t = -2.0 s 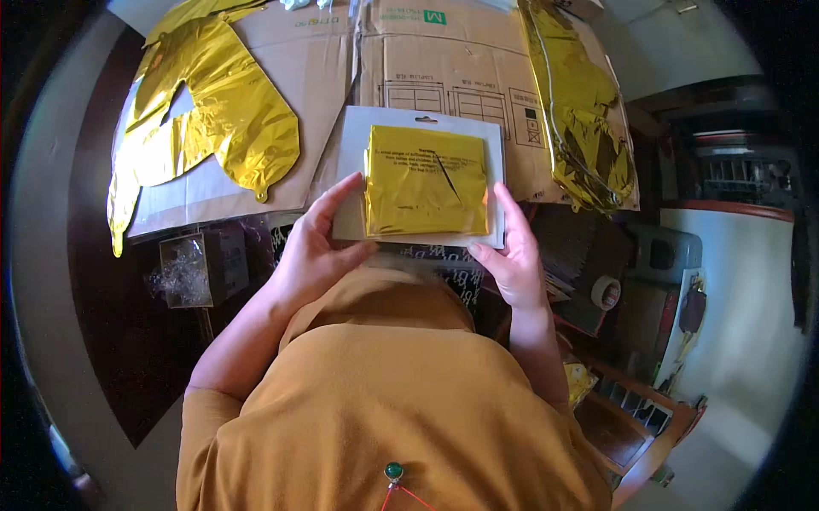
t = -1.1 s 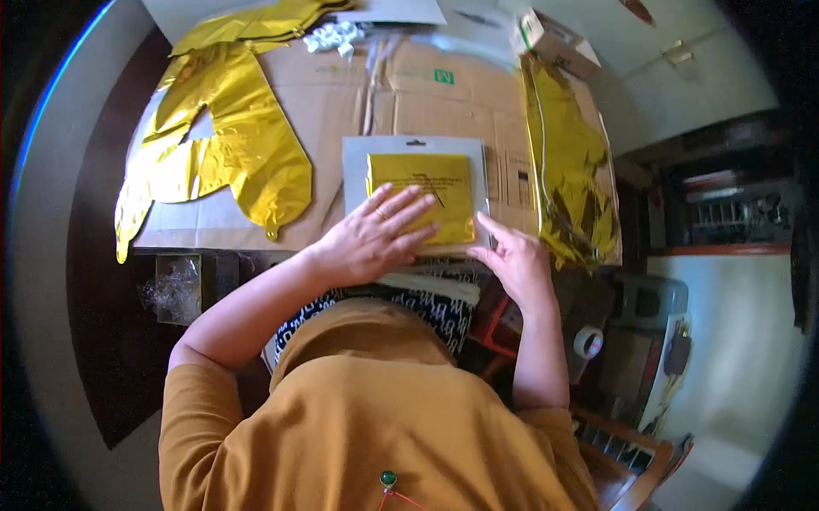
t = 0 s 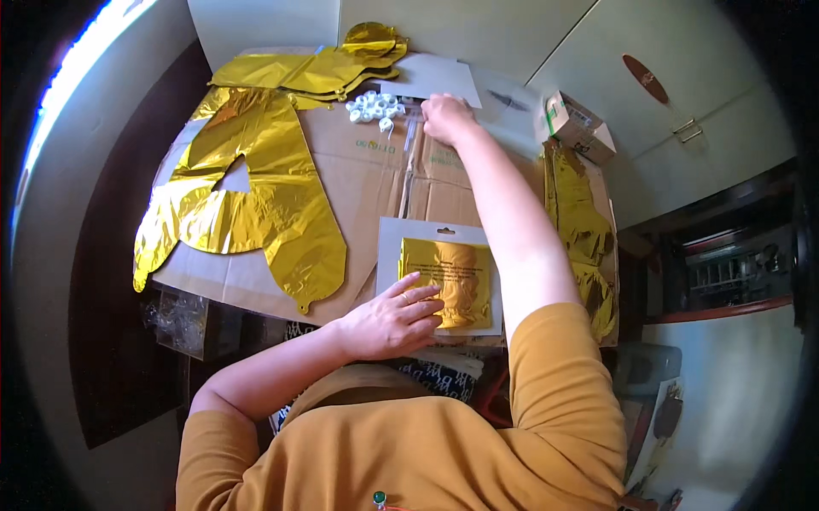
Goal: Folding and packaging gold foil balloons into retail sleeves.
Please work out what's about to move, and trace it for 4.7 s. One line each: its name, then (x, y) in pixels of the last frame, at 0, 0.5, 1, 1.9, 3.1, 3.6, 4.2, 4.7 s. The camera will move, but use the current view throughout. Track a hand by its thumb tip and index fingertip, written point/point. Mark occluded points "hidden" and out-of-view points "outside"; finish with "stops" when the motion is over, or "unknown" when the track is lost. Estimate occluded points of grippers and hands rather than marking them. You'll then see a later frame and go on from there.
left hand: (428, 339)/(434, 321) (422, 327)/(429, 317) (425, 324)/(426, 317) (456, 337)/(479, 330) (450, 356)/(476, 337) (250, 393)/(253, 372) (385, 339)/(403, 323) (383, 297)/(387, 288)
right hand: (431, 119)/(430, 117) (519, 326)/(520, 321) (484, 322)/(498, 309) (495, 341)/(503, 337) (494, 348)/(501, 345) (489, 346)/(492, 331) (476, 347)/(483, 321) (486, 320)/(504, 326)

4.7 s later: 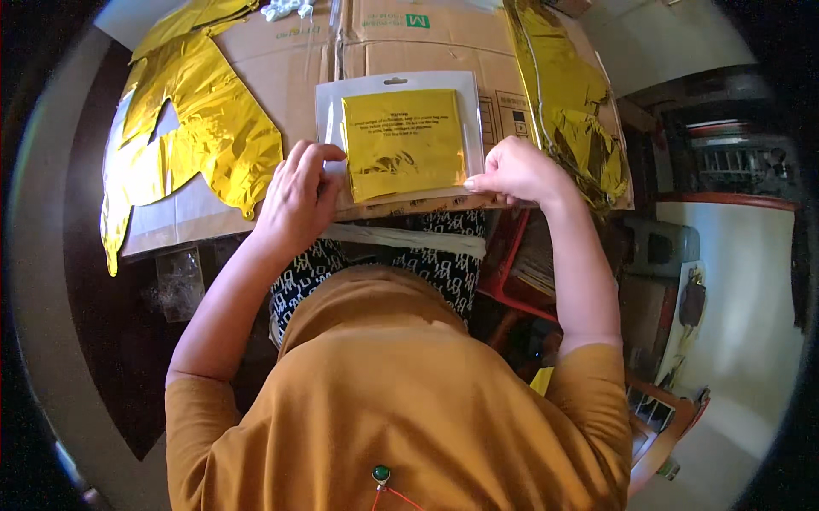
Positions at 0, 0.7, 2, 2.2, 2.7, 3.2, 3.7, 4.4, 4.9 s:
retail sleeve with folded gold balloons: (401, 138) (400, 189) hidden hidden hidden hidden hidden hidden hidden
gold foil letter A balloon: hidden hidden (184, 132) (180, 127) (185, 112) (168, 109) (82, 242) (235, 127) (338, 82)
left hand: (337, 178)/(339, 166) (356, 256)/(382, 234) (242, 164)/(229, 154) (221, 145)/(218, 152) (194, 108)/(201, 117) (112, 128)/(119, 119) (37, 259)/(38, 255) (316, 137)/(316, 132) (308, 106)/(296, 71)
right hand: (471, 183)/(494, 187) (512, 204)/(525, 210) (528, 272)/(538, 266) (436, 232)/(443, 233) (277, 174)/(279, 155) (229, 121)/(218, 88) (235, 123)/(219, 82) (275, 35)/(277, 33) (450, 95)/(444, 66)

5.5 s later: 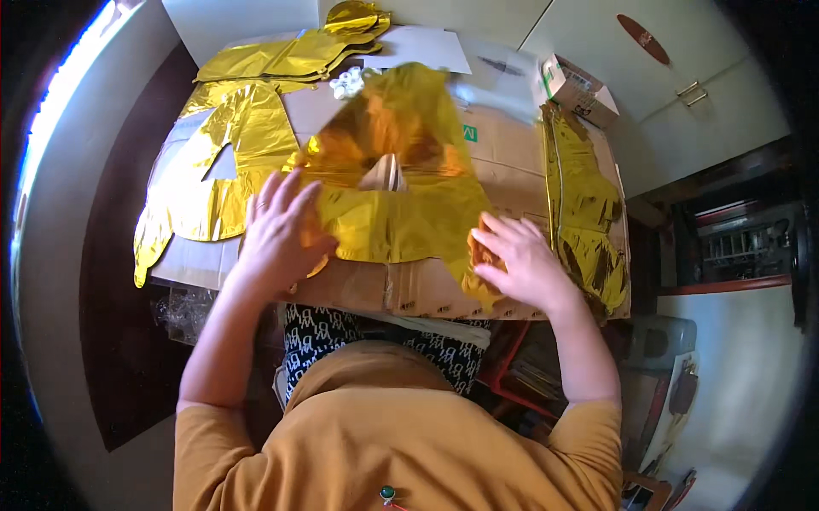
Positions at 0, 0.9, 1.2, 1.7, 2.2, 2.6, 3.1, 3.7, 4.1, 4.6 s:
gold foil letter A balloon: (390, 189) (433, 226) (443, 230) stops
wide gold foil letter balloon: (584, 204) (584, 204) (567, 205) (562, 206) (566, 190) (610, 223) (706, 433) (468, 213) stops
left hand: (329, 238)/(314, 184) (428, 165)/(451, 132) (436, 164)/(453, 144) (525, 152)/(534, 145) (546, 153)/(540, 143) (577, 215)/(574, 171) (574, 226)/(575, 170) (401, 180)/(409, 152) (410, 187)/(415, 153) (416, 169)/(413, 140)
right hand: (479, 268)/(479, 233) (547, 195)/(549, 192) (557, 148)/(574, 151) (560, 150)/(561, 153) (608, 155)/(595, 147) (644, 188)/(636, 180) (716, 358)/(716, 358) (471, 114)/(475, 122) (456, 143)/(467, 123) (460, 145)/(476, 129)

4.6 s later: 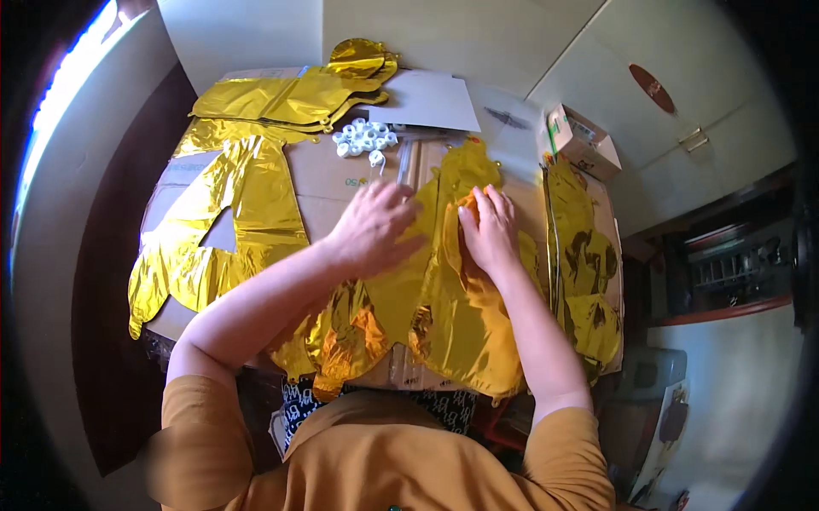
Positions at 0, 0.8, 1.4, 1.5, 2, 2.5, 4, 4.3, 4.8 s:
gold foil letter A balloon: (377, 291) (377, 291) (377, 291) (377, 291) (377, 291) (377, 291) (396, 316) (394, 323) (394, 323)
wide gold foil letter balloon: (467, 275) (507, 231) stops
long gold foil letter balloon: (292, 97) (277, 98) (275, 96) (274, 96) (278, 98) (267, 54) (552, 153) (485, 273) (490, 288)
left hand: (420, 240)/(418, 208) (340, 94)/(332, 97) (340, 78)/(334, 72) (348, 82)/(346, 74) (338, 84)/(327, 85) (252, 27)/(241, 22) (408, 295)/(420, 265) (438, 284)/(456, 260) (465, 266)/(472, 242)
right hand: (463, 208)/(480, 188) (415, 105)/(418, 90) (368, 100)/(366, 87) (367, 101)/(361, 87) (364, 100)/(359, 90) (342, 104)/(348, 92) (638, 200)/(643, 176) (500, 360)/(502, 351) (498, 373)/(500, 368)

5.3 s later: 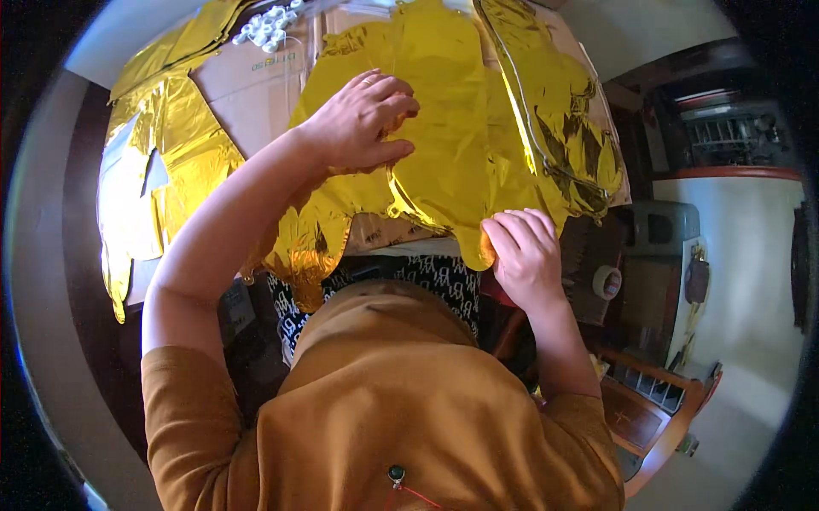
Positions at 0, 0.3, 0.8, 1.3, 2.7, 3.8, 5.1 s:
gold foil letter A balloon: (346, 192) (346, 192) (346, 192) (354, 185) (351, 205) (353, 185) (330, 198)
wide gold foil letter balloon: (502, 153) (502, 153) (515, 192) (506, 176) (502, 186) (508, 166) (477, 154)
long gold foil letter balloon: (442, 130) (441, 135) (445, 135) (440, 129) (431, 149) (433, 148) (408, 131)
left hand: (402, 143)/(412, 107) (398, 142)/(411, 108) (400, 154)/(411, 111) (396, 149)/(407, 106) (356, 155)/(355, 123) (387, 107)/(375, 81) (357, 133)/(364, 100)
right hand: (492, 235)/(491, 224) (483, 240)/(483, 224) (508, 248)/(491, 236) (502, 222)/(502, 217) (523, 239)/(534, 219) (527, 237)/(531, 219) (503, 202)/(505, 193)

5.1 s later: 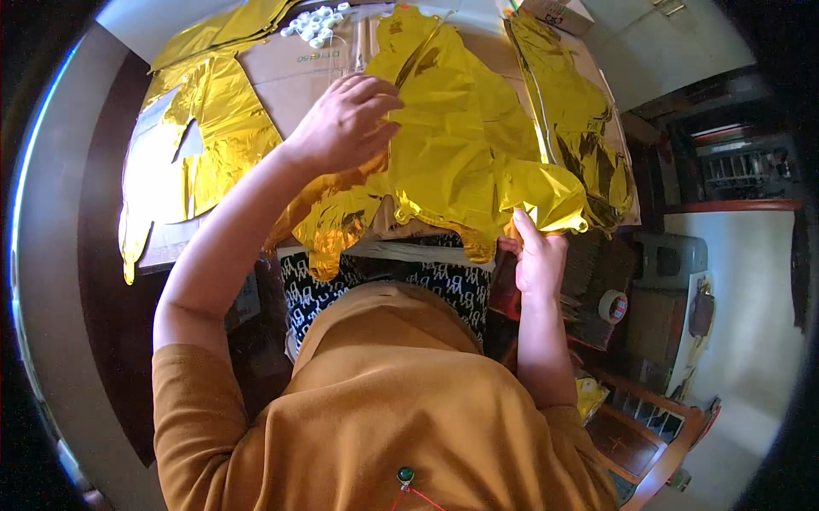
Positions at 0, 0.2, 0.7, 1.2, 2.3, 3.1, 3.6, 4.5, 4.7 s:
gold foil letter A balloon: (358, 189) (359, 188) (365, 184) (376, 184) stops
wide gold foil letter balloon: (502, 153) (503, 152) (507, 147) (498, 145) (493, 157) (490, 149) (491, 147) (489, 125) (476, 125)
long gold foil letter balloon: (438, 134) (443, 137) (445, 135) (445, 140) (449, 147) (447, 146) (446, 148) (446, 135) (436, 135)
left hand: (392, 130)/(401, 101) (422, 140)/(434, 103) (439, 147)/(444, 89) (429, 171)/(449, 115) (428, 172)/(450, 116) (419, 135)/(447, 116) (446, 151)/(476, 123) (439, 133)/(449, 106) (420, 124)/(421, 95)
right hand: (521, 211)/(523, 203) (521, 211)/(523, 202) (518, 212)/(519, 202) (526, 209)/(527, 203) (504, 222)/(516, 213) (487, 209)/(490, 178) (480, 211)/(483, 177) (529, 133)/(522, 123) (497, 92)/(516, 88)

